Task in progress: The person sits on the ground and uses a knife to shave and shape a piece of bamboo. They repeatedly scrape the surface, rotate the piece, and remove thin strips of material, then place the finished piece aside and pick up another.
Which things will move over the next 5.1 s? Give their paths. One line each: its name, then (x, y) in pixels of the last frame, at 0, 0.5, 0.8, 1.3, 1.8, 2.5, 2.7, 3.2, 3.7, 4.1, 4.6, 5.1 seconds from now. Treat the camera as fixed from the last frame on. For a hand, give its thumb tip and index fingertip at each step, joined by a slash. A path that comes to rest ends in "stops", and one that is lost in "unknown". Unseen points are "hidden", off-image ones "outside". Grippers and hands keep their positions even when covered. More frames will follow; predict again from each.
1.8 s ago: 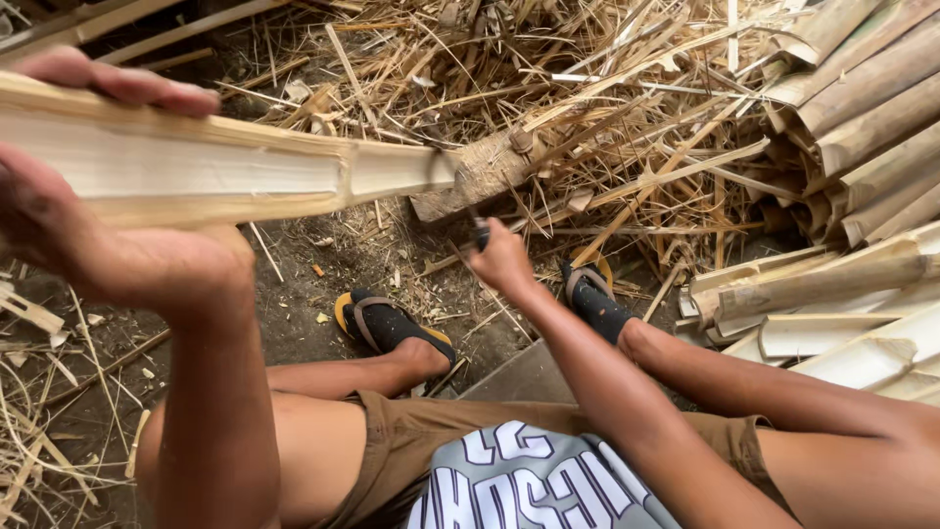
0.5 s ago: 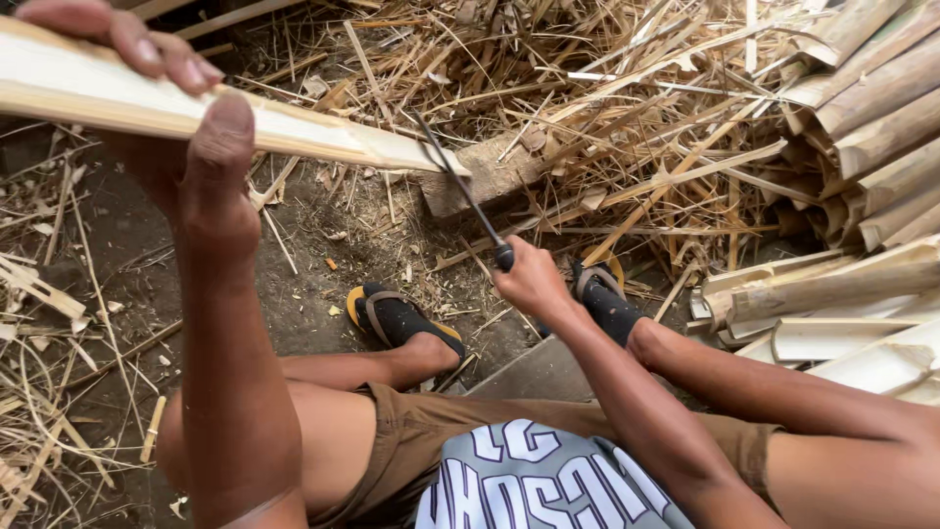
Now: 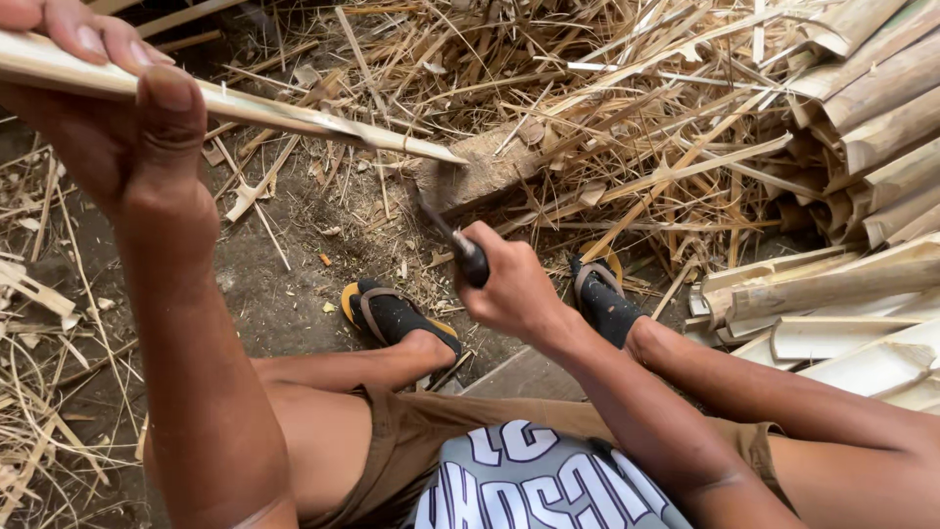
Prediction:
machete knife with black handle: (444, 228) (433, 154) (427, 141) (459, 171) (473, 187) (493, 205) (475, 169) (539, 86) (506, 85) (460, 142) (465, 171) (464, 167)
split bamboo piece with tan outer skin: (235, 106) (228, 102) (252, 91) (238, 89) (344, 65) (355, 84) (288, 119) (281, 150) (274, 144) (280, 147) (289, 131) (292, 134)
left hand: (125, 77)/outside (247, 85)/outside (251, 83)/(3, 66) (144, 45)/(27, 25) (387, 81)/(342, 37) (391, 59)/(378, 36) (324, 93)/(317, 78) (303, 124)/(294, 113) (317, 115)/(293, 104) (323, 113)/(310, 107) (351, 116)/(325, 98) (347, 111)/(321, 97)
right hand: (468, 278)/(469, 259) (483, 258)/(493, 252) (457, 268)/(470, 261) (494, 250)/(500, 241) (501, 262)/(506, 255) (499, 267)/(504, 263) (485, 240)/(499, 237) (486, 148)/(494, 155) (482, 140)/(496, 146) (479, 206)/(485, 205) (484, 237)/(486, 230) (475, 231)/(482, 229)

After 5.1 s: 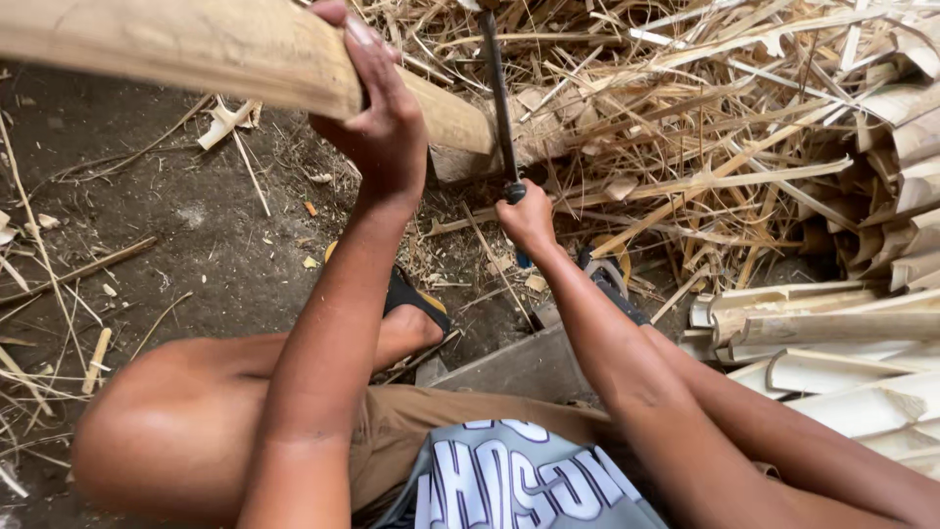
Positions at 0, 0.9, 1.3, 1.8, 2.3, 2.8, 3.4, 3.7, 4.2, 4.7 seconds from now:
machete knife with black handle: (502, 118) (614, 62) (522, 93) (499, 131) (504, 132) (524, 128) (532, 40) stops
split bamboo piece with tan outer skin: (301, 66) (311, 69) (300, 52) (305, 66) (323, 54) (331, 33) (341, 23) outside outside outside
split bamboo piece with white inner face: (869, 404) (869, 404) (869, 404) (869, 404) (869, 404) (869, 404) (869, 404) (869, 404) (869, 404) (802, 382)
left hand: (381, 43)/(347, 17) (387, 49)/(350, 19) (389, 43)/(358, 16) (391, 52)/(338, 27) (415, 53)/(372, 15) (428, 29)/outside (356, 1)/outside (668, 81)/(654, 79) (936, 332)/outside (847, 365)/(852, 363)
right hand: (501, 198)/(510, 196) (559, 130)/(570, 140) (522, 189)/(531, 190) (506, 205)/(512, 206) (509, 217)/(515, 214) (517, 204)/(522, 206) (592, 225)/(625, 95) (711, 263)/(750, 194) outside (854, 385)/(892, 403)

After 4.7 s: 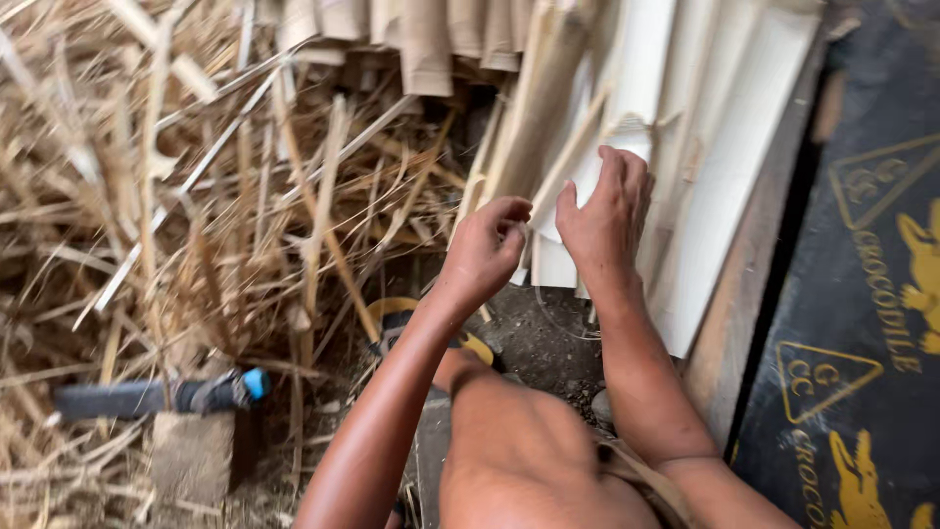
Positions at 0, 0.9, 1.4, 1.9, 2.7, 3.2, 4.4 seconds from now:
machete knife with black handle: (162, 395) (162, 395) (162, 395) (208, 407) outside outside (263, 491)
split bamboo piece with white inner face: (624, 132) (6, 292) outside outside outside outside outside
left hand: (520, 226)/(527, 208) outside/(43, 368) outside outside outside outside outside
right hand: (571, 182)/(601, 145) (302, 444)/(279, 441) outside (277, 373)/(235, 361) outside outside (344, 451)/(331, 441)

